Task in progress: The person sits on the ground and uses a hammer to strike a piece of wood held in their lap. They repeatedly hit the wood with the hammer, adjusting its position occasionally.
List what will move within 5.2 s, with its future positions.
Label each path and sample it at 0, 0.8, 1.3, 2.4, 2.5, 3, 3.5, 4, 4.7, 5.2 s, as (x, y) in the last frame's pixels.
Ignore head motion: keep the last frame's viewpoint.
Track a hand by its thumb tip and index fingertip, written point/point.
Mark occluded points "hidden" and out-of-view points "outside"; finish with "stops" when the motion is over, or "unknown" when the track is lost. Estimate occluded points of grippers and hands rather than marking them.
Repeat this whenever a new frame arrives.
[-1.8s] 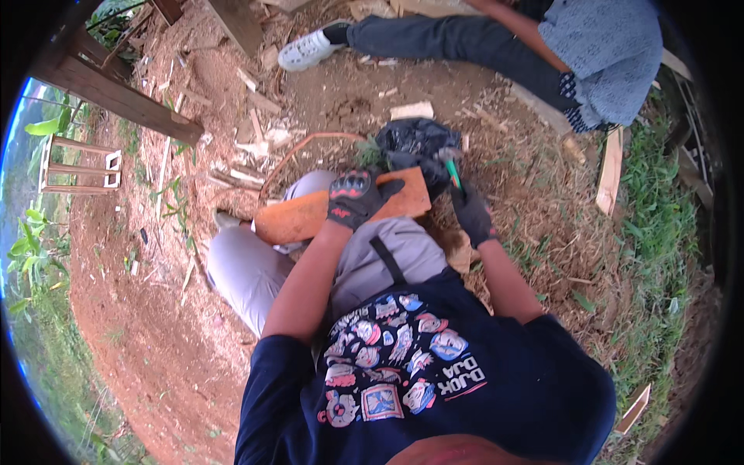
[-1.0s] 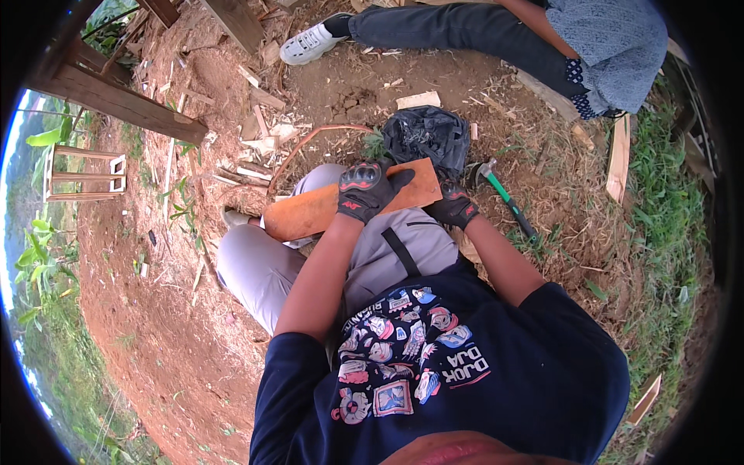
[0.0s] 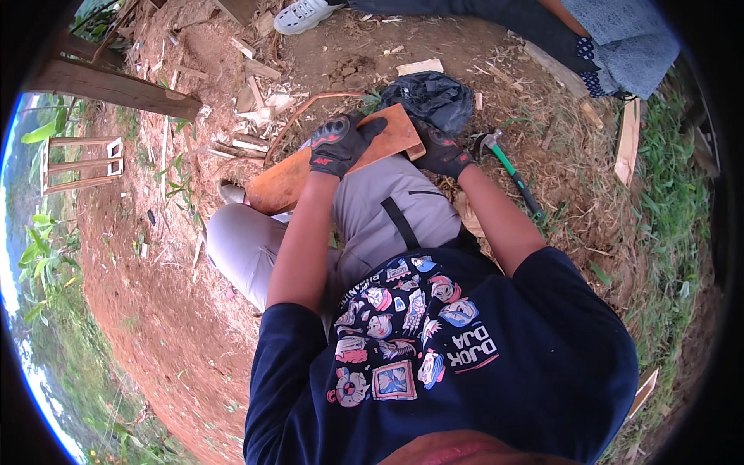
long orange wooden plank: (331, 160) (321, 158) (314, 167) (310, 163) (310, 163) (312, 167) (313, 163) (310, 166) (306, 170) (312, 164)
brown wooden board: (415, 149) (389, 140) (383, 145) (375, 141) (375, 142) hidden hidden hidden (377, 145) (377, 145)
left hand: (382, 126)/(363, 121) (359, 118)/(339, 118) (345, 129)/(328, 132) (340, 117)/(331, 120) (340, 118)/(331, 121) (342, 120)/(335, 124) (338, 121)/(332, 122) (369, 139)/(367, 121) (365, 138)/(368, 132) (370, 138)/(377, 130)
right hand: (402, 157)/(400, 122) (377, 148)/(370, 119) (371, 151)/(365, 118) (366, 146)/(361, 116) (365, 146)/(361, 115) (368, 147)/(362, 116) (367, 150)/(361, 114) (367, 151)/(360, 115) (404, 146)/(396, 117) (523, 186)/(526, 174)

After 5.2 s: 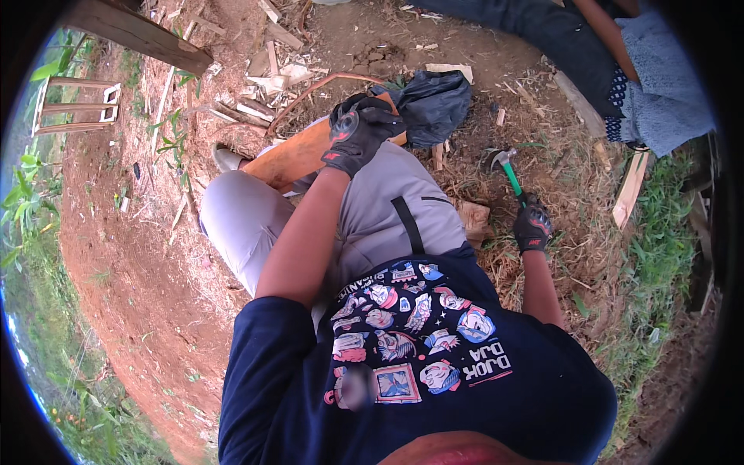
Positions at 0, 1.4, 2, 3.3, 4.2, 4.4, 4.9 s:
green-handled claw hammer: (517, 191) (454, 156) (444, 166) (450, 162) (438, 161) (462, 159) (437, 166)
left hand: (389, 130)/(397, 124) (394, 127)/(391, 117) (396, 128)/(392, 117) (396, 129)/(390, 115) (393, 141)/(373, 92) (392, 142)/(373, 93) (391, 148)/(370, 94)
right hand: (524, 208)/(529, 197) (474, 184)/(466, 151) (471, 190)/(458, 155) (465, 187)/(460, 160) (462, 188)/(459, 155) (464, 188)/(464, 154) (461, 192)/(457, 158)

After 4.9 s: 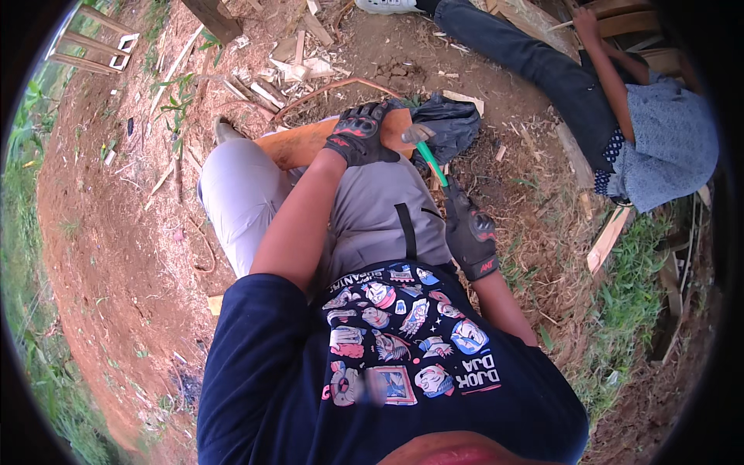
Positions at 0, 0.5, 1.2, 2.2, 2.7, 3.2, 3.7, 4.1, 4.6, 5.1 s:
green-handled claw hammer: (442, 180) (466, 173) (463, 174) (466, 205) (488, 228) stops
long orange wooden plank: (331, 138) (331, 138) (332, 139) (334, 139) (316, 126) (296, 130) (285, 124) (326, 117) (364, 129) (372, 143)
brown wooden board: hidden hidden hidden (406, 153) (369, 111) (345, 85) (371, 88) (393, 94) (438, 143) (452, 171)
left hand: (396, 157)/(388, 102) (395, 153)/(386, 103) (394, 153)/(386, 103) (399, 149)/(394, 103) (369, 138)/(354, 78) (329, 112)/(306, 55) (325, 108)/(297, 39) (385, 127)/(358, 48) (432, 148)/(429, 88) (438, 174)/(449, 125)
right hand: (457, 210)/(460, 177) (460, 205)/(471, 169) (464, 206)/(468, 171) (472, 222)/(477, 209) (358, 139)/(372, 85) (348, 103)/(359, 53) (376, 111)/(386, 55) (388, 113)/(400, 58) (410, 150)/(432, 110) (428, 179)/(450, 152)

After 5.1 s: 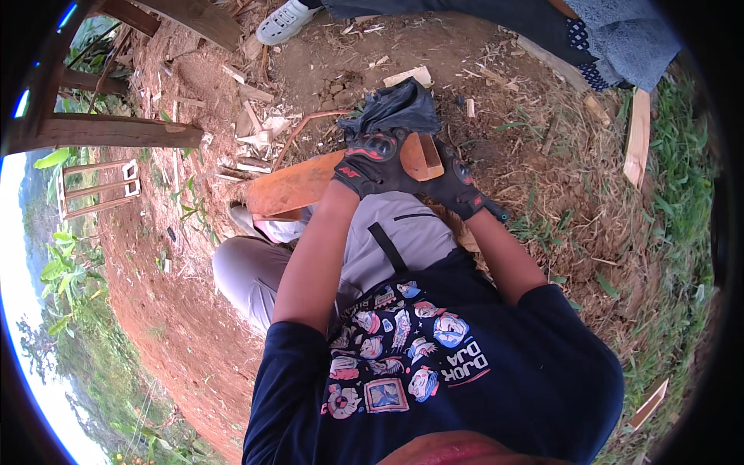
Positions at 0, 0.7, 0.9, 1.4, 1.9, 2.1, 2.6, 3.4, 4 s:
long orange wooden plank: (335, 178) (338, 151) (338, 148) (344, 143) (347, 126) (354, 122) (349, 125) stops
brown wooden board: (429, 157) (423, 119) (423, 116) (429, 127) (429, 121) (429, 121) (428, 120) hidden hidden
left hand: (410, 171)/(398, 117) (420, 147)/(404, 86) (413, 143)/(397, 91) (417, 146)/(409, 93) (416, 141)/(417, 86) (421, 139)/(424, 84) (412, 140)/(411, 83) stops
right hand: (409, 177)/(418, 139) (407, 131)/(417, 98) (409, 132)/(420, 99) (408, 140)/(422, 110) (410, 133)/(425, 103) (404, 133)/(419, 95) (410, 134)/(422, 101) (403, 135)/(414, 102) (406, 144)/(417, 97)

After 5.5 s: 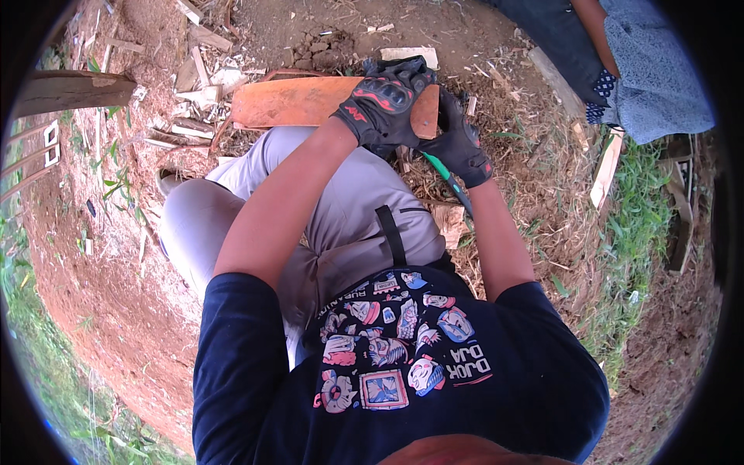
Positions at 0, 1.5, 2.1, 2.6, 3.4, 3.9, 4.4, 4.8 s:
left hand: (424, 137)/(431, 73) (416, 141)/(433, 76) (417, 141)/(426, 76) (412, 137)/(420, 72) (410, 131)/(416, 72) (415, 134)/(424, 67) (415, 136)/(425, 70) (411, 124)/(413, 60)
right hand: (409, 139)/(432, 89) (407, 149)/(431, 97) (409, 148)/(433, 94) (408, 146)/(431, 95) (472, 209)/(469, 196) (467, 201)/(470, 186) (421, 150)/(430, 111) (414, 134)/(417, 100)

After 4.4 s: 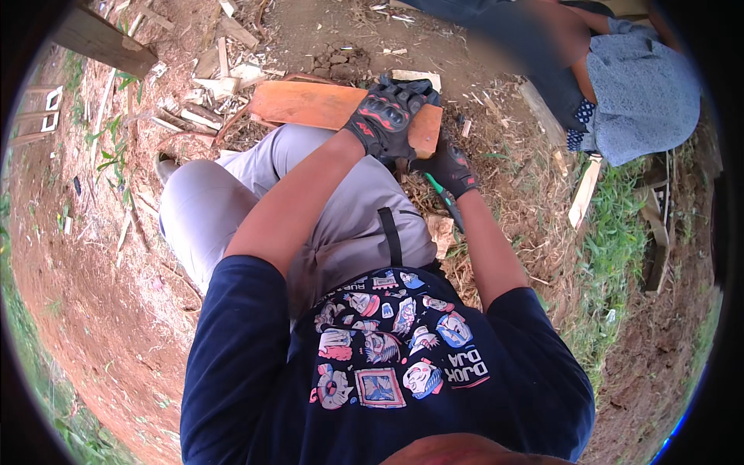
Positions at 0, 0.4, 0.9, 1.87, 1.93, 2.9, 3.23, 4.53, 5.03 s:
brown wooden board: (420, 157) (420, 143) (425, 137) (431, 125) (430, 126) hidden hidden hidden hidden
left hand: (415, 148)/(431, 89) (413, 136)/(421, 80) (415, 134)/(424, 78) (409, 138)/(415, 83) (405, 139)/(409, 82) (416, 139)/(424, 77) (415, 134)/(418, 82) (413, 133)/(421, 81) (412, 133)/(426, 80)
right hand: (416, 163)/(428, 130) (412, 149)/(417, 119) (417, 146)/(421, 109) (413, 147)/(428, 92) (409, 145)/(424, 92) (416, 143)/(436, 93) stops

